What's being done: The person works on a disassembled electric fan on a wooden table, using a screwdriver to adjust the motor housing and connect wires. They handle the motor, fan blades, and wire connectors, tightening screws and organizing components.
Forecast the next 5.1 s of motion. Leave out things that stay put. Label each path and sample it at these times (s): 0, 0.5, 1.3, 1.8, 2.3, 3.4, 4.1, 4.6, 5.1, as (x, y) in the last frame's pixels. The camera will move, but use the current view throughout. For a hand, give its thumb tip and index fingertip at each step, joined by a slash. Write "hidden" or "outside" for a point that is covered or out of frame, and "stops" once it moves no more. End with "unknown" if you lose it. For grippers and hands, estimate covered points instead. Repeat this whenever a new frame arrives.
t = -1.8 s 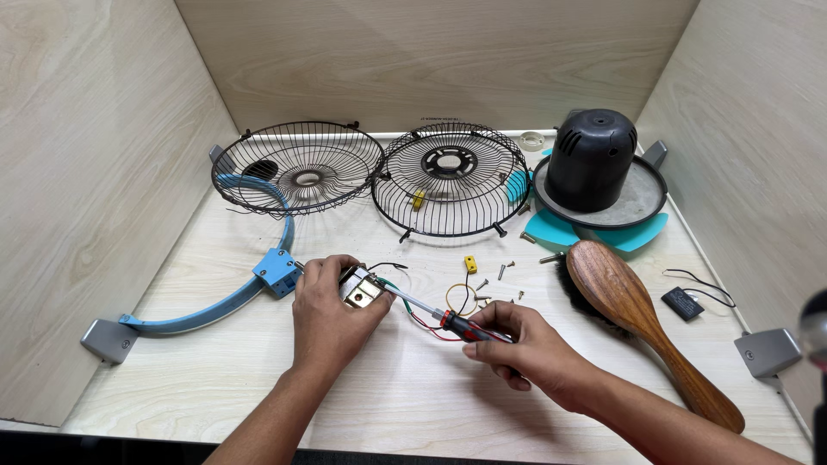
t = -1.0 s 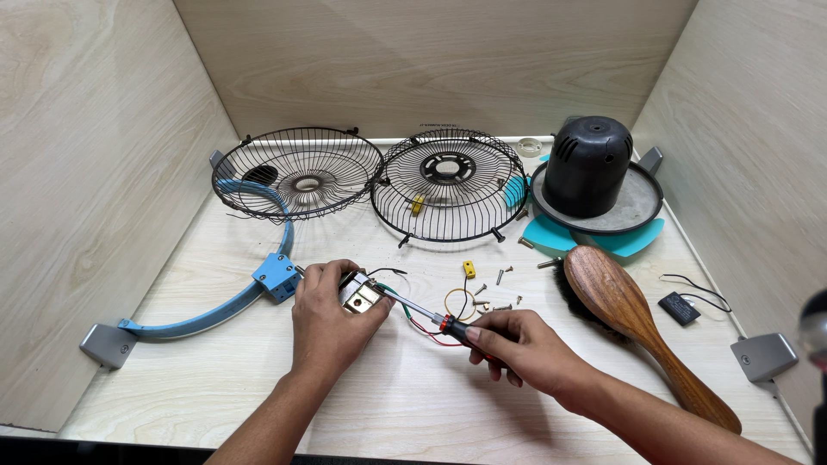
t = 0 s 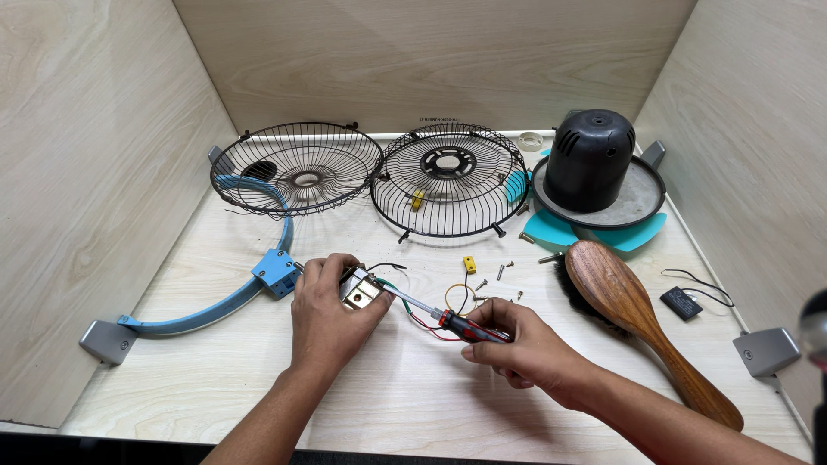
right hand: (465, 354)/(469, 335) (461, 343)/(462, 330) (460, 345)/(465, 338) (459, 353)/(461, 333) (458, 344)/(460, 328) (464, 315)/(459, 332) (463, 321)/(460, 326) (464, 316)/(466, 337) (462, 327)/(462, 334)

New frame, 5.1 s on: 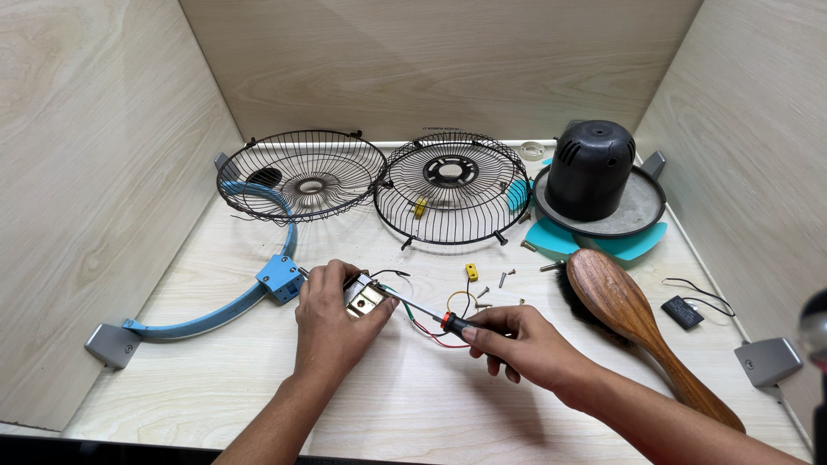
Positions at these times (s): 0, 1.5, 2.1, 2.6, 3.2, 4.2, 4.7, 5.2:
right hand: (463, 336)/(463, 343) (458, 341)/(458, 335) (458, 332)/(462, 333) (465, 325)/(462, 326) (462, 326)/(459, 336) (464, 336)/(463, 339) (462, 352)/(465, 335) (456, 357)/(464, 338)

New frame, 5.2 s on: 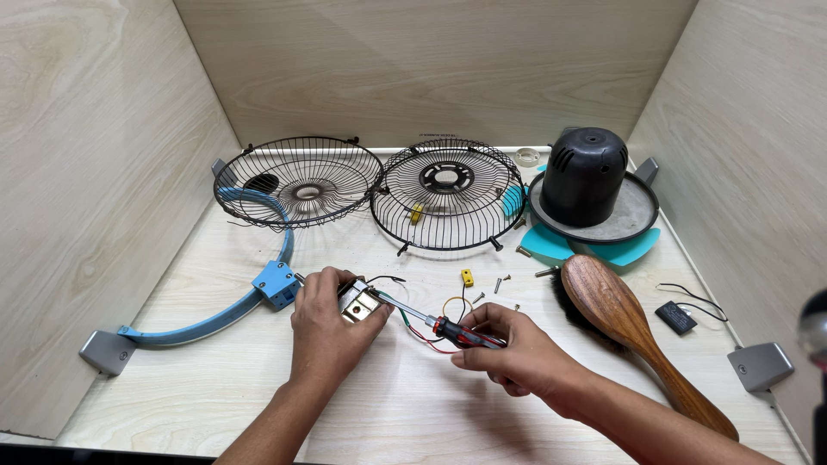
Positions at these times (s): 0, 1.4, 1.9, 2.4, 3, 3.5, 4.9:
right hand: (454, 359)/(462, 341) (459, 350)/(465, 335) (458, 355)/(466, 337) (459, 332)/(462, 341) (455, 333)/(461, 338) (462, 327)/(464, 346) (456, 348)/(463, 339)

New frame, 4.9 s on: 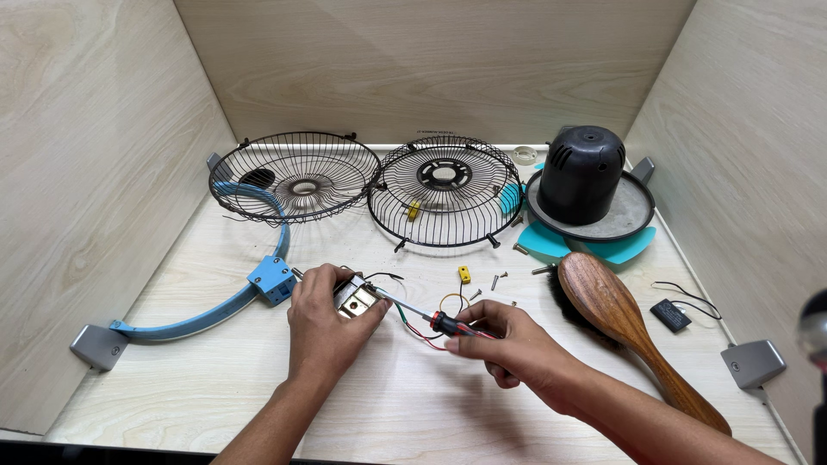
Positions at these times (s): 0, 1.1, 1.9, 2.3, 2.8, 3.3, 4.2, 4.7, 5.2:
right hand: (452, 347)/(459, 339) (457, 316)/(457, 346) (450, 349)/(456, 334) (457, 326)/(455, 346) (456, 335)/(458, 343) (454, 343)/(458, 332) (458, 330)/(459, 354) (460, 338)/(462, 341) (456, 352)/(461, 336)

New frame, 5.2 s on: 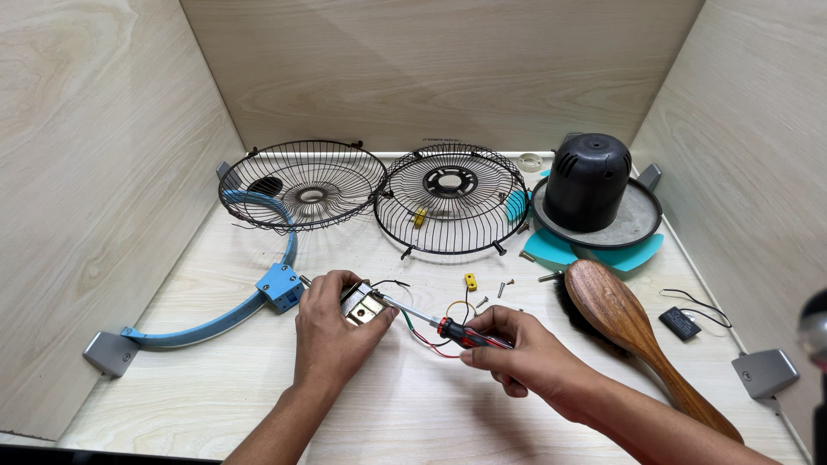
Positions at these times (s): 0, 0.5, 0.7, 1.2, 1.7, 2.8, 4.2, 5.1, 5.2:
right hand: (462, 359)/(467, 343) (464, 335)/(467, 358) (466, 357)/(468, 336) (463, 327)/(460, 341) (466, 339)/(465, 352) (460, 355)/(456, 343) stops

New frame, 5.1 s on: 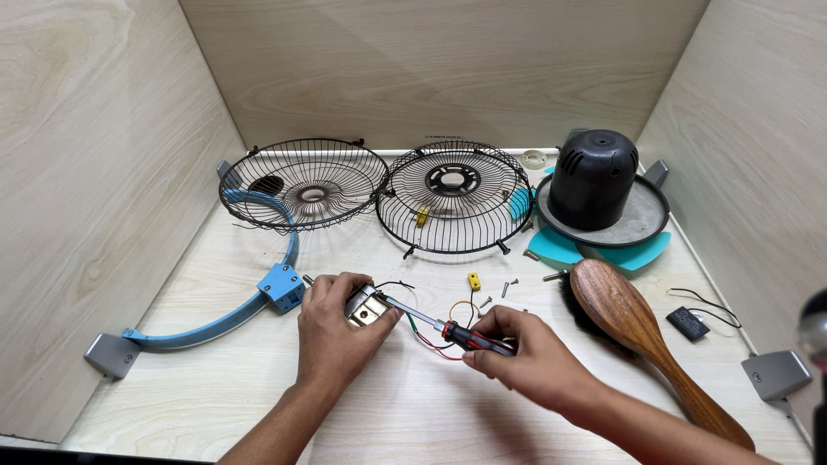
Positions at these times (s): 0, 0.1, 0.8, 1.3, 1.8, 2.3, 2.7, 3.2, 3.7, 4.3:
red and black screwdriver: (456, 333) (457, 332) (454, 335) (467, 336) (501, 310) (508, 299) (512, 297) (517, 299) (549, 294) (546, 285)
metal fan motor with wires: (363, 306) (363, 307) (363, 307) (365, 305) (364, 303) (362, 317) (358, 316) (350, 324) (350, 315) (352, 317)
left hand: (397, 316)/(368, 291) (398, 315)/(369, 291) (393, 316)/(364, 285) (399, 314)/(364, 282) (404, 325)/(341, 262) (392, 360)/(324, 303) (382, 350)/(336, 316) (375, 350)/(326, 306) (379, 329)/(324, 298) (384, 336)/(309, 295)
right hand: (464, 356)/(470, 344) (467, 353)/(469, 336) (458, 338)/(464, 360) (478, 348)/(479, 359) (513, 338)/(512, 320) (515, 325)/(521, 298) (521, 326)/(527, 297) (528, 329)/(534, 300) (556, 325)/(571, 305) (514, 302)/(521, 292)

